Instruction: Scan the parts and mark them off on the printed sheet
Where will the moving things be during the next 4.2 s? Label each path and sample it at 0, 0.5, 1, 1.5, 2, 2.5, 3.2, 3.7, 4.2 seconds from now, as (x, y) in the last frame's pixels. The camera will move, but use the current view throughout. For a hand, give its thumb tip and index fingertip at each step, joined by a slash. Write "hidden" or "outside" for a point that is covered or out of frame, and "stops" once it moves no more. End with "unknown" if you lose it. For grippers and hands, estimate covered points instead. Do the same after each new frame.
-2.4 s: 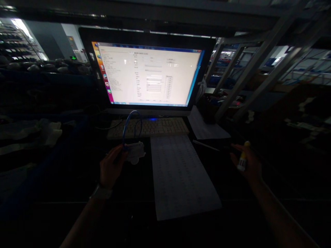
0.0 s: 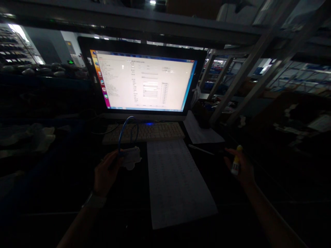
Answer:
blue test cable: (124, 127) (124, 127) (124, 126) (125, 127) (126, 127) (125, 129) (126, 129) (130, 130) (130, 131)

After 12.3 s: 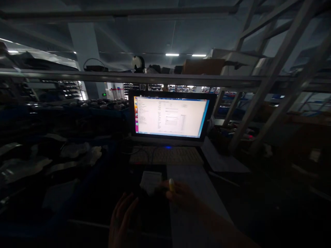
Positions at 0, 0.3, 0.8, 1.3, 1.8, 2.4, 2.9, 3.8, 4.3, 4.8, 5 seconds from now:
translucent white electronic module: hidden (152, 190) (153, 185) stops
left hand: (135, 212)/(138, 198) (148, 206)/(151, 195) (152, 195)/(154, 186) (152, 193)/(154, 183) stops

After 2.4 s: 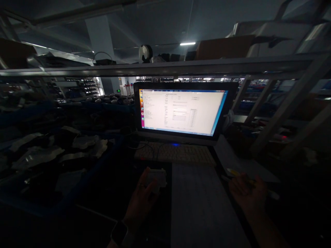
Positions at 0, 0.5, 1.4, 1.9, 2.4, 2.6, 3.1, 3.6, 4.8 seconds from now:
left hand: (153, 190)/(156, 180) (153, 190)/(157, 179) (153, 191)/(157, 178) (153, 190)/(157, 179) (154, 191)/(157, 179) (154, 190)/(158, 179) (154, 190)/(157, 179) (154, 191)/(157, 180) (142, 160)/(136, 156)

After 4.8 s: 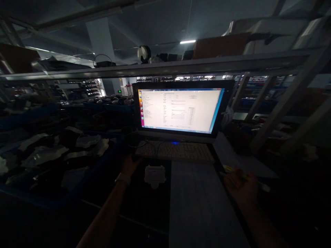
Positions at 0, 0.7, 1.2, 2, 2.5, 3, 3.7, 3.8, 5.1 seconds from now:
yellow and white marker pen: (245, 178) (246, 178) (246, 178) (246, 178) (249, 177) (299, 209) (288, 208) (289, 209) hidden
blue test cable: (147, 144) (148, 144) (145, 144) (150, 139) (151, 141) (150, 142) (152, 146) (152, 146) (155, 147)
left hand: (142, 158)/(136, 154) (143, 155)/(132, 147) (139, 156)/(139, 155) (147, 170)/(146, 166) (148, 170)/(148, 166) (145, 174)/(147, 168) stops
right hand: (245, 167)/(239, 173) (247, 166)/(240, 173) (246, 167)/(240, 172) (245, 166)/(239, 172) (242, 165)/(238, 171) (278, 201)/(281, 191) (275, 203)/(270, 191) (277, 204)/(271, 191) unknown

